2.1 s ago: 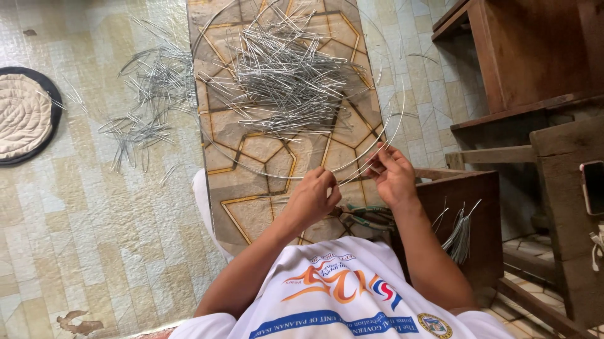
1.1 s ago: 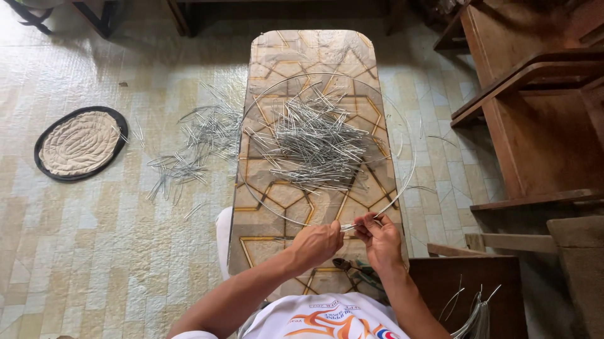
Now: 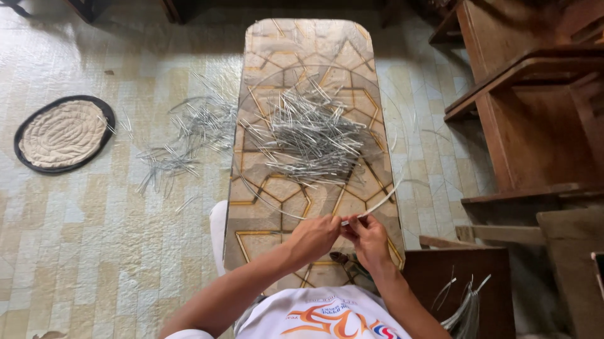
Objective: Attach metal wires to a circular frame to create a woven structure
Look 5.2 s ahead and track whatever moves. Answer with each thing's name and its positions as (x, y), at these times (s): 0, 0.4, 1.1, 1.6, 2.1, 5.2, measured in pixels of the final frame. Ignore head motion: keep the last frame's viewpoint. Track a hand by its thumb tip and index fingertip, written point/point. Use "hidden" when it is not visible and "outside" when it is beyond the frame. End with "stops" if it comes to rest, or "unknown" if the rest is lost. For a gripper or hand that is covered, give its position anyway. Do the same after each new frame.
left hand: (337, 231)/(333, 229) (334, 227)/(331, 229) (331, 231)/(329, 232) (330, 231)/(328, 232) (331, 238)/(330, 238) (327, 228)/(341, 217)
right hand: (350, 215)/(353, 217) (362, 210)/(361, 213) (348, 215)/(354, 225) (344, 218)/(358, 218) (340, 222)/(349, 218) outside/(601, 220)

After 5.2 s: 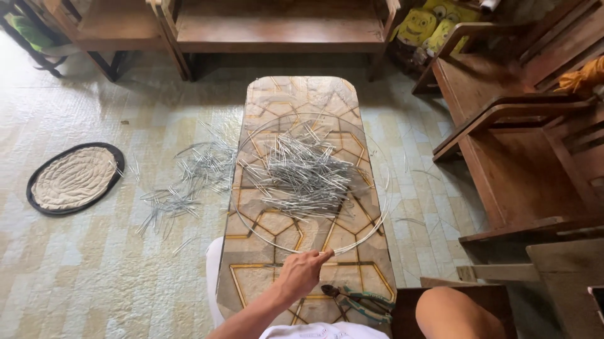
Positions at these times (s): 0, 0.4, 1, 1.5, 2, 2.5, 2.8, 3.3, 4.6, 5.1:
green-handled cutting pliers: (359, 300) (359, 300) (359, 300) (359, 300) (359, 300) (359, 300) (359, 300) (345, 301) (339, 277) (337, 275)
left hand: (317, 261)/(331, 250) (313, 263)/(328, 256) (314, 268)/(318, 266) (307, 272)/(300, 270) (297, 275)/(292, 270) (296, 274)/(289, 271) (308, 273)/(302, 274) (308, 266)/(308, 266) (316, 260)/(316, 261) (316, 262)/(319, 262)
right hand: (574, 274)/(546, 236) outside/(440, 279) (319, 269)/(316, 251) (315, 268)/(320, 270) (319, 276)/(315, 275) (318, 276)/(316, 279) (316, 271)/(318, 264) (344, 323)/(350, 298) (333, 296)/(336, 282) (333, 293)/(336, 283)

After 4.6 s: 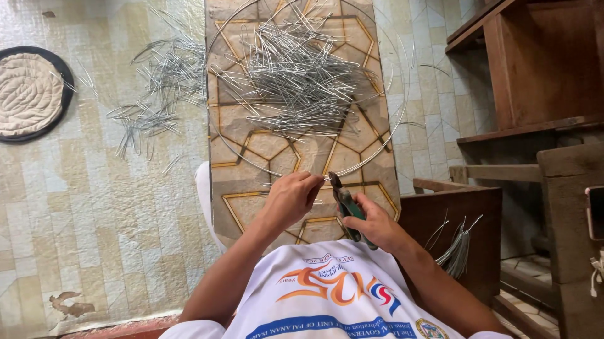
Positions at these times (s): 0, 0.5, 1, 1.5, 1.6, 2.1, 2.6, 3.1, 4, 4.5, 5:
circular wire frame: (304, 89) (303, 88) (303, 88) (302, 87) (303, 88) (303, 88) (301, 88) (300, 90) (307, 91) (317, 81) (337, 82)
green-handled cutting pliers: (347, 206) (346, 205) (346, 201) (345, 203) (344, 205) (345, 205) (351, 213) (357, 224) stops
left hand: (319, 185)/(320, 187) (320, 188)/(322, 187) (323, 190)/(324, 192) (328, 199)/(347, 174) (332, 215)/(349, 182) (333, 203)/(348, 186) (322, 201)/(339, 194) (322, 202)/(343, 199) (342, 188)/(340, 188) (312, 181)/(315, 183) (306, 172)/(309, 173)
right hand: (339, 220)/(342, 205) (339, 217)/(341, 206) (330, 221)/(341, 214) (328, 214)/(341, 216) (327, 216)/(340, 217) (336, 217)/(341, 218) (352, 224)/(360, 203) (384, 170)/(383, 166) (401, 121)/(402, 122) (409, 126)/(412, 112) (357, 157)/(363, 154)

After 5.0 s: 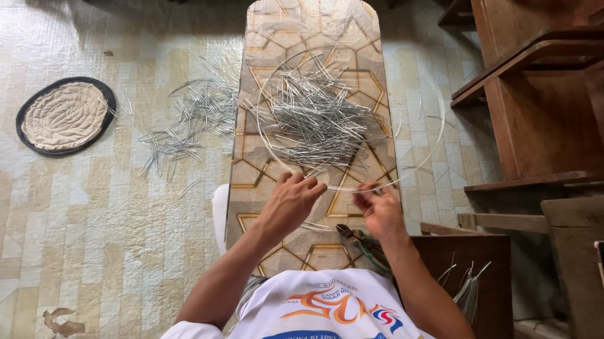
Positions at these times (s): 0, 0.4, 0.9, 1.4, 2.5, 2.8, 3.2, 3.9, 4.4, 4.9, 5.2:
circular wire frame: (349, 118) (333, 125) (331, 131) (334, 128) (323, 130) (322, 131) (325, 132) stops
small bunch of short wires: (314, 227) (314, 227) (316, 226) (297, 211) (283, 190) (283, 190) (286, 197) (288, 198) (300, 211) stops
left hand: (317, 192)/(321, 194) (304, 206)/(306, 207) (321, 232)/(326, 229) (305, 211)/(308, 210) (268, 184)/(276, 172) (268, 184)/(276, 173) (265, 181)/(272, 173) (263, 183)/(279, 185) (256, 186)/(280, 207) (258, 189)/(283, 208) (256, 197)/(283, 212)
right hand: (365, 186)/(370, 184) (343, 225)/(342, 227) (331, 201)/(323, 195) (331, 204)/(326, 198) (323, 216)/(322, 214) (321, 216)/(321, 213) (318, 220)/(316, 210) (313, 217)/(312, 215) (316, 218)/(311, 215) (316, 216)/(312, 217) (314, 213)/(311, 214)

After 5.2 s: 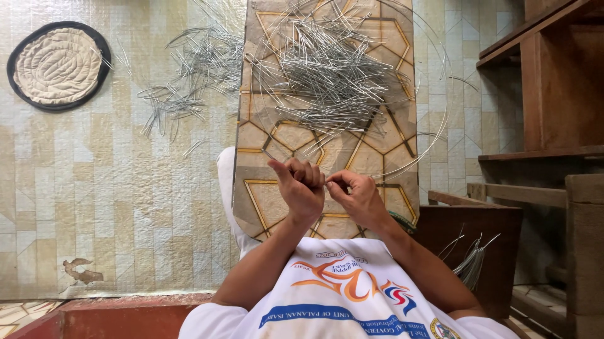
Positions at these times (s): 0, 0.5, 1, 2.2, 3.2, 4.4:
small bunch of short wires: (315, 179) (348, 202) (300, 152) (328, 182) (329, 188) (326, 189)
left hand: (267, 163)/(296, 181) (345, 208)/(347, 203) (293, 153)/(305, 151) (330, 187)/(332, 182) (324, 189)/(329, 186) (322, 191)/(329, 190)
right hand: (329, 183)/(325, 184) (335, 201)/(324, 188) (333, 185)/(329, 186) (333, 186)/(334, 182) (339, 174)/(333, 197) (328, 200)/(337, 204)

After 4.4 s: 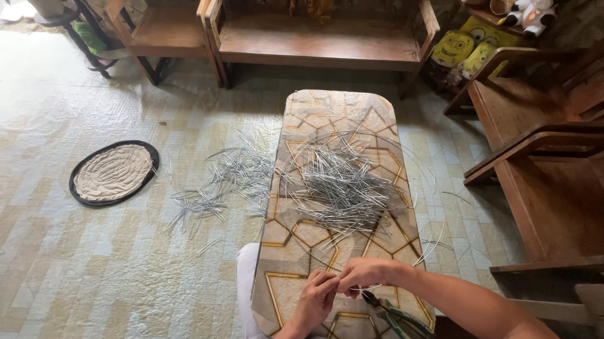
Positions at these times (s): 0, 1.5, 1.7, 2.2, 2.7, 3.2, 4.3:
left hand: (337, 282)/(343, 282) (331, 285)/(343, 284) (329, 286)/(343, 283) (336, 283)/(341, 283) (332, 283)/(339, 281) (341, 282)/(341, 272) (333, 292)/(343, 294)
right hand: (342, 291)/(351, 296) (347, 291)/(351, 297) (345, 291)/(349, 297) (343, 289)/(351, 296) (341, 287)/(346, 297) (354, 282)/(361, 289) (358, 292)/(358, 299)

